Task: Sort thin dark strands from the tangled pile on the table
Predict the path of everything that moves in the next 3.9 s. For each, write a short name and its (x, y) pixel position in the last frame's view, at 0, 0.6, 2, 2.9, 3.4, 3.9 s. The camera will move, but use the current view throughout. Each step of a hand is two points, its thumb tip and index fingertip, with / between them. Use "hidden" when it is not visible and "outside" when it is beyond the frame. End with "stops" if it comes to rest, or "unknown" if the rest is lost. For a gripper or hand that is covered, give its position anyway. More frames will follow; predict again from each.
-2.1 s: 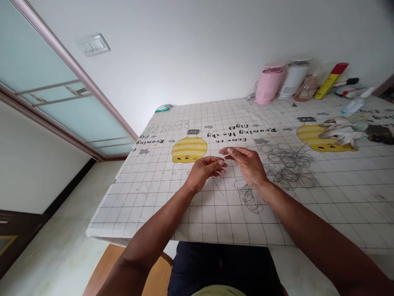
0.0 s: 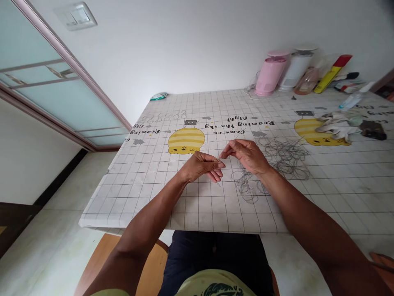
thin dark strand: (220, 161) (221, 157) (226, 156) (219, 156) (216, 151) (215, 149)
left hand: (226, 164)/(224, 169) (227, 162)/(223, 154) (228, 161)/(218, 147) (212, 146)/(215, 155) (204, 139)/(212, 148) (211, 144)/(216, 144)
right hand: (232, 141)/(225, 152) (237, 135)/(226, 144) (242, 131)/(233, 138) (237, 142)/(228, 152) (235, 137)/(228, 144) (227, 141)/(220, 146)

